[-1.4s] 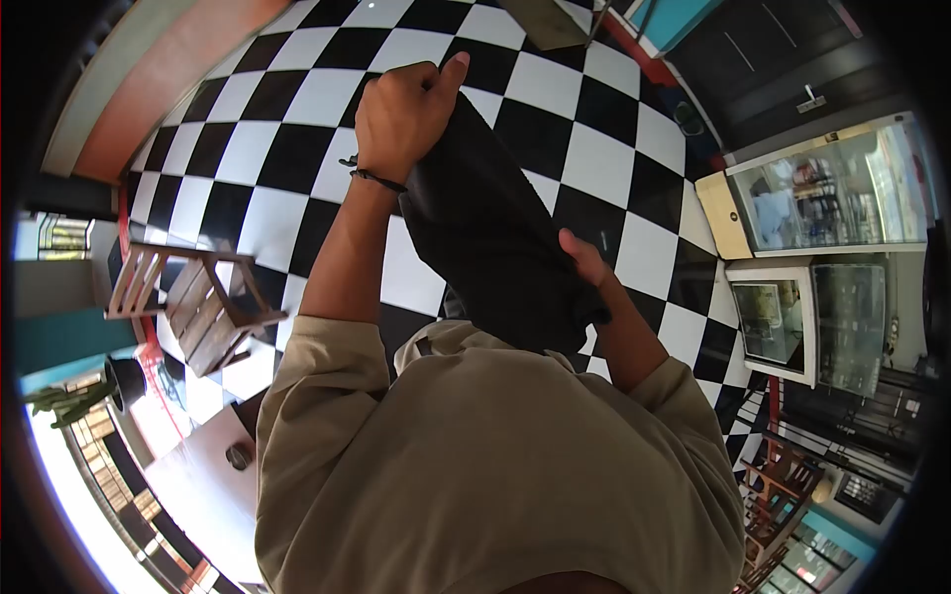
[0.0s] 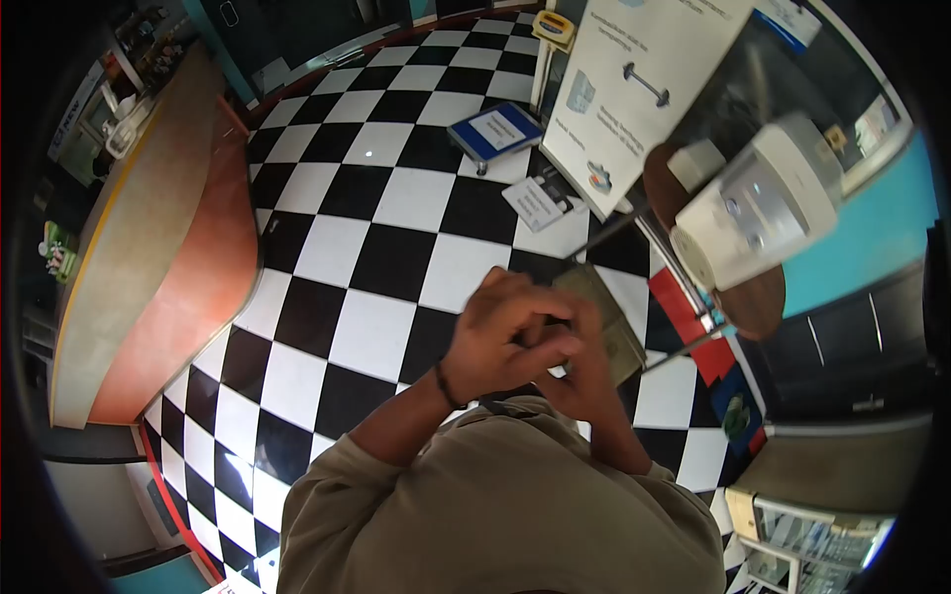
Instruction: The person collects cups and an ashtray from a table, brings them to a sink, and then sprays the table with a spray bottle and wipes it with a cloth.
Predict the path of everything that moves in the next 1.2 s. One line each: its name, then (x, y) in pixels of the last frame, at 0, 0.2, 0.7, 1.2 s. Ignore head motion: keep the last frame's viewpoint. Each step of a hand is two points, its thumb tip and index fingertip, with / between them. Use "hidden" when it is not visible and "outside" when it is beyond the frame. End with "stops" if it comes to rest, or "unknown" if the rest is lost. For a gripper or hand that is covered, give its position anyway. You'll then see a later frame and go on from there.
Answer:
black cloth: (529, 336) (449, 152) (395, 10) outside
left hand: (567, 343)/(558, 312) (440, 118)/(430, 108) outside outside
right hand: (528, 362)/(526, 328) (447, 167)/(437, 146) (391, 26)/(385, 16) outside

